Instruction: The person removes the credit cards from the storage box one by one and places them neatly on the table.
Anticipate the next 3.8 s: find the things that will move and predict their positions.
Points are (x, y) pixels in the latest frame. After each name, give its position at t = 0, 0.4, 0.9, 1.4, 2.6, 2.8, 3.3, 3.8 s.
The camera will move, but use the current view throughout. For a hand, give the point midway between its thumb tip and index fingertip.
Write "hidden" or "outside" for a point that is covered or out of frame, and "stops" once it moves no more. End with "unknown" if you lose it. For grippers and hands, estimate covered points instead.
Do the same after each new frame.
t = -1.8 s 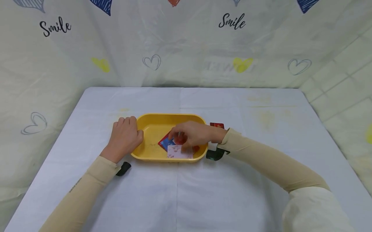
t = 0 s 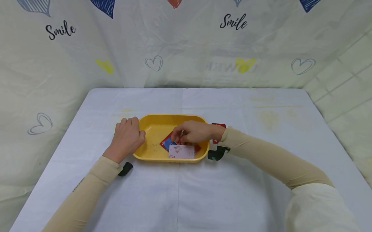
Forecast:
pale pink floral card: (182, 152) (182, 152) (183, 152) (182, 152) (182, 149) (182, 149) (184, 146) (187, 143)
right hand: (182, 142) (183, 146) (182, 147) (182, 147) (185, 143) (186, 142) (188, 139) (192, 135)

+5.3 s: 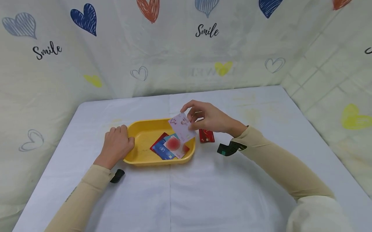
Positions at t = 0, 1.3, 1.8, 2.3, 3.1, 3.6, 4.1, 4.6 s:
pale pink floral card: (183, 128) (197, 122) (201, 124) (205, 123) (213, 124) (217, 125) (220, 127) (220, 129)
right hand: (190, 120) (206, 115) (210, 117) (215, 116) (222, 119) (226, 120) (229, 121) (230, 124)

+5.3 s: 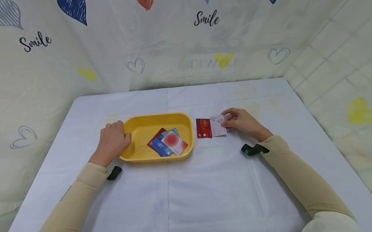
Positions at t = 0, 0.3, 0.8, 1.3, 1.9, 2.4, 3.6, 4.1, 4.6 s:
right hand: (226, 120) (225, 119) (228, 118) (228, 117) (221, 116) (211, 116) (185, 113) (175, 117) (168, 122)

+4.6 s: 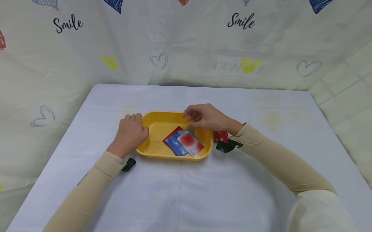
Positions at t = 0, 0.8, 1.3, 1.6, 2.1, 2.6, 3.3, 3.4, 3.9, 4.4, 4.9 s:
right hand: (190, 123) (188, 131) (190, 138) (191, 139) (192, 141) (191, 142) (191, 142) (191, 141) (192, 139) (192, 138) (193, 142)

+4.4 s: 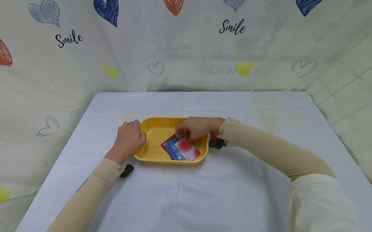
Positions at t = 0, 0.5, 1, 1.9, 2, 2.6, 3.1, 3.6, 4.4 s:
white card with red circles: (188, 150) (187, 150) (189, 150) (188, 150) (188, 150) (188, 151) (187, 151) (183, 148) (178, 143)
right hand: (187, 142) (189, 146) (190, 146) (186, 142) (185, 142) (185, 147) (185, 145) (182, 141) (180, 135)

